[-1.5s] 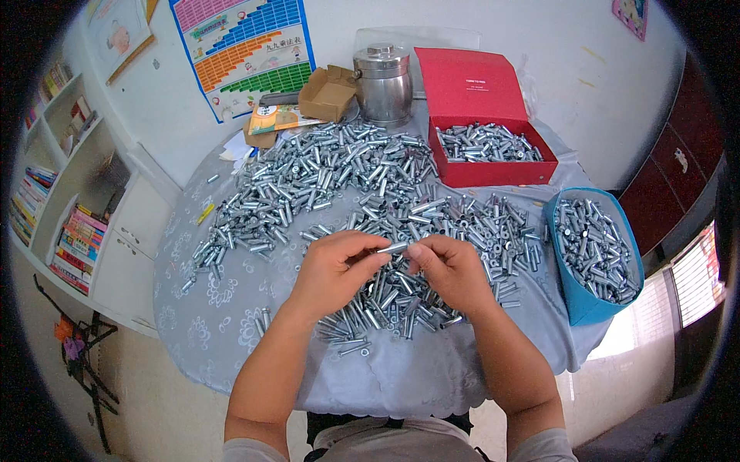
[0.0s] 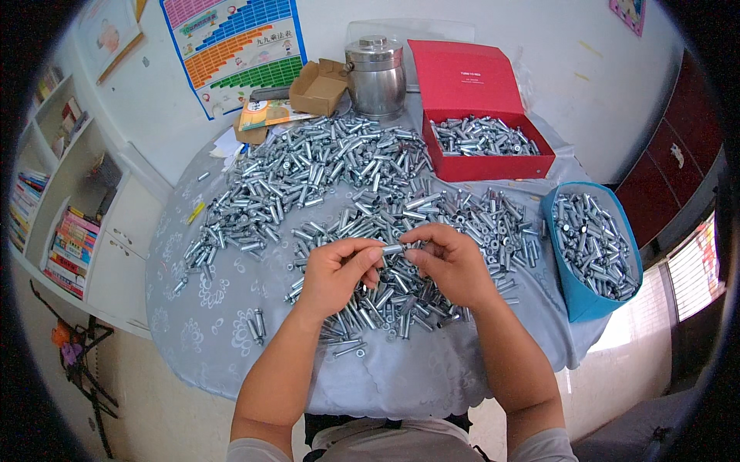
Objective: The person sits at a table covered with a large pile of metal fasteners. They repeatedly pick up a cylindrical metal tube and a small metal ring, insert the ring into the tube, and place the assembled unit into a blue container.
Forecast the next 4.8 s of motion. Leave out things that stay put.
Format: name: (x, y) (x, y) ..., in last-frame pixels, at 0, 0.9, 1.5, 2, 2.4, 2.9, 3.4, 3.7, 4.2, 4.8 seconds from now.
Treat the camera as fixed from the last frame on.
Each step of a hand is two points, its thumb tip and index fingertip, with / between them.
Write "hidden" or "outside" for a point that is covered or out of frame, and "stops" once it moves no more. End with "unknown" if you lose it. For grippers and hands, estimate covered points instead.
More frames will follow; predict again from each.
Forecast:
silver metal sleeve bolt: (393, 248) (380, 243) (412, 234) hidden hidden hidden hidden hidden hidden hidden
silver metal sleeve bolt: hidden hidden hidden hidden (305, 274) (341, 249) (399, 233) (398, 239) (397, 236) (392, 232)
left hand: (374, 251)/(383, 247) (365, 236)/(371, 254) (365, 239)/(368, 232) (295, 252)/(293, 244) (303, 285)/(296, 278) (331, 255)/(333, 247) (381, 236)/(387, 231) (380, 242)/(385, 235) (379, 238)/(385, 234) (376, 232)/(380, 233)
right hand: (407, 254)/(405, 241) (411, 251)/(405, 236) (421, 243)/(420, 227) (419, 234)/(421, 217) (407, 243)/(408, 224) (393, 241)/(394, 244) (420, 231)/(415, 229) (416, 241)/(412, 241) (414, 241)/(410, 231) (419, 238)/(420, 210)

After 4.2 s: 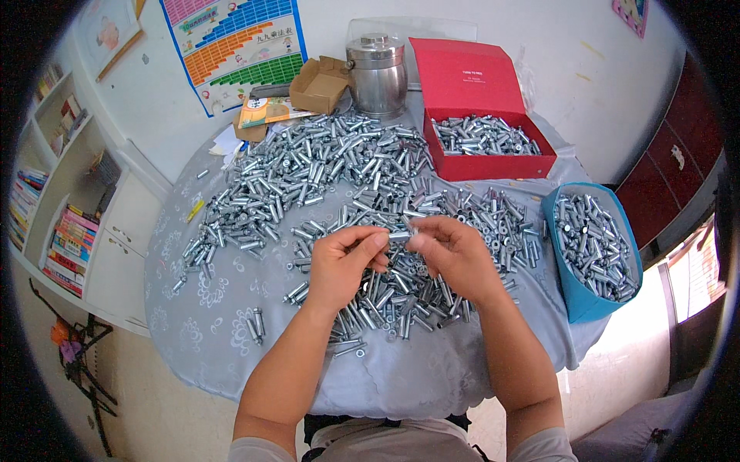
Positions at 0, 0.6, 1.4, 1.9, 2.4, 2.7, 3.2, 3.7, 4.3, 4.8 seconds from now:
silver metal sleeve bolt: (258, 321) (258, 321) (258, 321) (258, 321) (259, 314) (323, 266) (396, 241) stops
left hand: (380, 238)/(386, 233) (376, 232)/(381, 232) (360, 226)/(361, 214) (265, 286)/(258, 282) (271, 315)/(262, 305) (332, 270)/(329, 254) (380, 249)/(384, 234) (373, 247)/(376, 237) stops
right hand: (415, 241)/(411, 230) (421, 238)/(422, 209) (433, 228)/(434, 210) (411, 239)/(408, 224) (399, 247)/(398, 233) (400, 239)/(399, 230) (410, 251)/(406, 240) (412, 254)/(409, 233) (412, 250)/(412, 235) (415, 248)/(412, 237)

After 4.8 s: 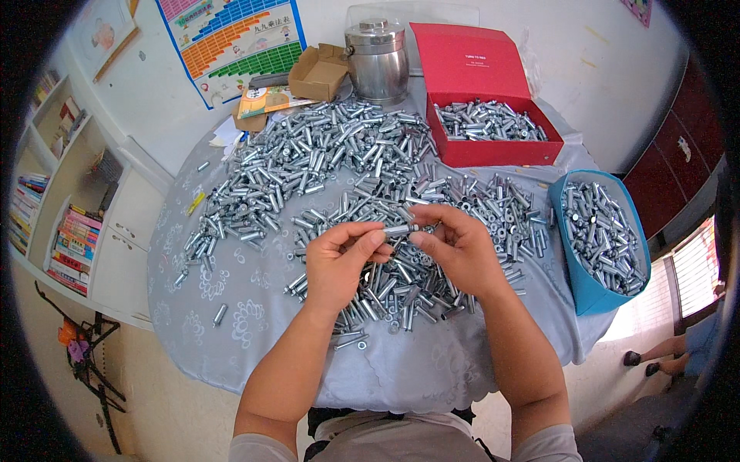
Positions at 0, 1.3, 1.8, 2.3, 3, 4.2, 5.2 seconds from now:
silver metal sleeve bolt: (220, 315) (220, 315) (220, 315) (219, 312) (394, 230) (400, 240) (398, 237)
left hand: (376, 234)/(380, 226) (388, 237)/(391, 227) (383, 235)/(379, 219) (226, 314)/(223, 305) (383, 234)/(385, 222) (387, 243)/(390, 233) (384, 239)/(387, 231)
right hand: (418, 236)/(415, 225) (416, 244)/(410, 224) (455, 209)/(454, 188) (446, 205)/(444, 192) (422, 230)/(417, 238) (425, 239)/(422, 230) (422, 238)/(419, 227)

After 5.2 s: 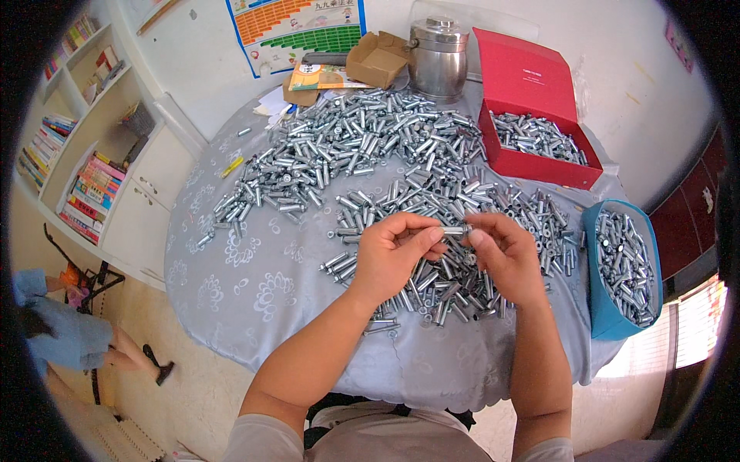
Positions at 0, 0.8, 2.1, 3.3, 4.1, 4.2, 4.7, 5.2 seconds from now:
silver metal sleeve bolt: (454, 231) (455, 230) (454, 232) (457, 232) (469, 230) (474, 225) hidden hidden
left hand: (434, 231)/(438, 224) (437, 234)/(440, 227) (432, 227)/(434, 225) (440, 235)/(441, 228) (454, 223)/(449, 225) (448, 213)/(446, 219) (367, 213)/(367, 201) (333, 274)/(331, 262)
right hand: (470, 237)/(468, 226) (474, 233)/(468, 228) (468, 235)/(466, 221) (462, 242)/(459, 221) (468, 232)/(466, 220) (479, 225)/(478, 216) (493, 220)/(492, 204) (495, 218)/(498, 202)

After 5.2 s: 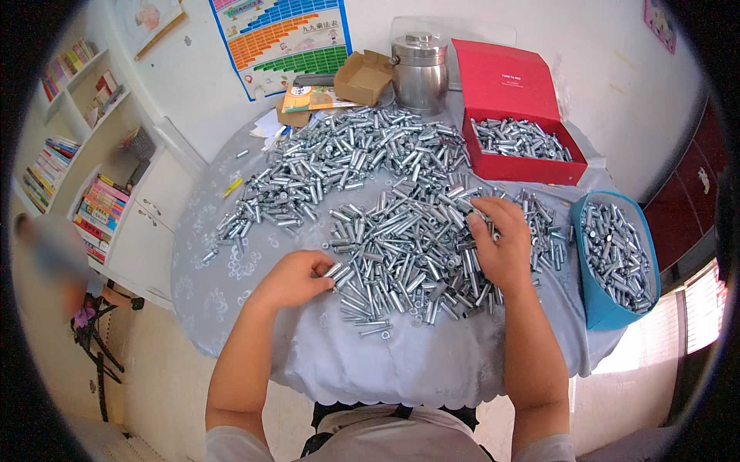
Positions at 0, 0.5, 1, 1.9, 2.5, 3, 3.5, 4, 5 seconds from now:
silver metal sleeve bolt: (331, 271) (405, 220) (427, 231) (431, 233) (431, 232) (426, 234) (424, 228) (443, 233) hidden
left hand: (330, 282)/(328, 272) (406, 229)/(405, 209) (418, 236)/(421, 221) (416, 239)/(419, 229) (415, 235)/(418, 231) (410, 225)/(408, 247) (407, 220)/(407, 240) (419, 235)/(422, 228) (329, 279)/(324, 266)
right hand: (477, 220)/(479, 205) (466, 229)/(465, 210) (443, 250)/(448, 236) (448, 243)/(447, 227) (449, 246)/(447, 234) (448, 242)/(447, 232) (453, 239)/(453, 225) (450, 244)/(449, 227) (474, 219)/(477, 206)

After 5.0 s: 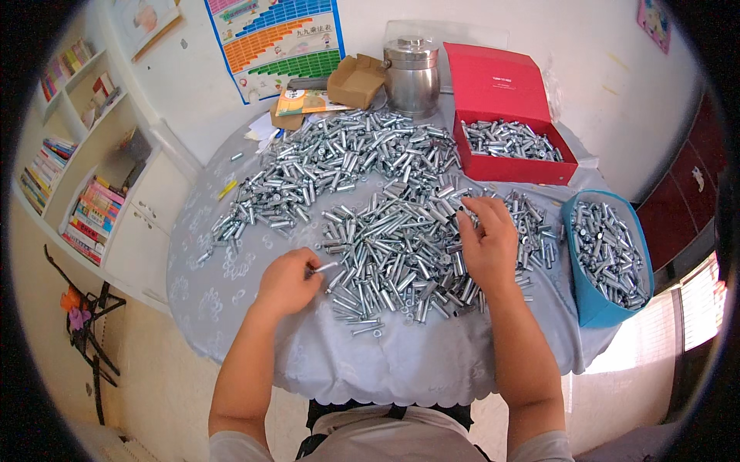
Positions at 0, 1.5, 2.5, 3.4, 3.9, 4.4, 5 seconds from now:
silver metal sleeve bolt: (324, 268) (424, 231) (424, 231) (417, 229) (416, 219) (425, 227) (430, 229)
left hand: (320, 279)/(316, 266) (411, 240)/(415, 229) (413, 238)/(416, 228) (400, 216)/(403, 243) (398, 219)/(402, 229) (413, 234)/(413, 228) (412, 231)/(413, 229)
right hand: (463, 218)/(465, 205) (442, 235)/(441, 226) (438, 240)/(437, 227) (434, 245)/(433, 230) (444, 235)/(443, 217) (434, 240)/(434, 221) (437, 242)/(438, 228)

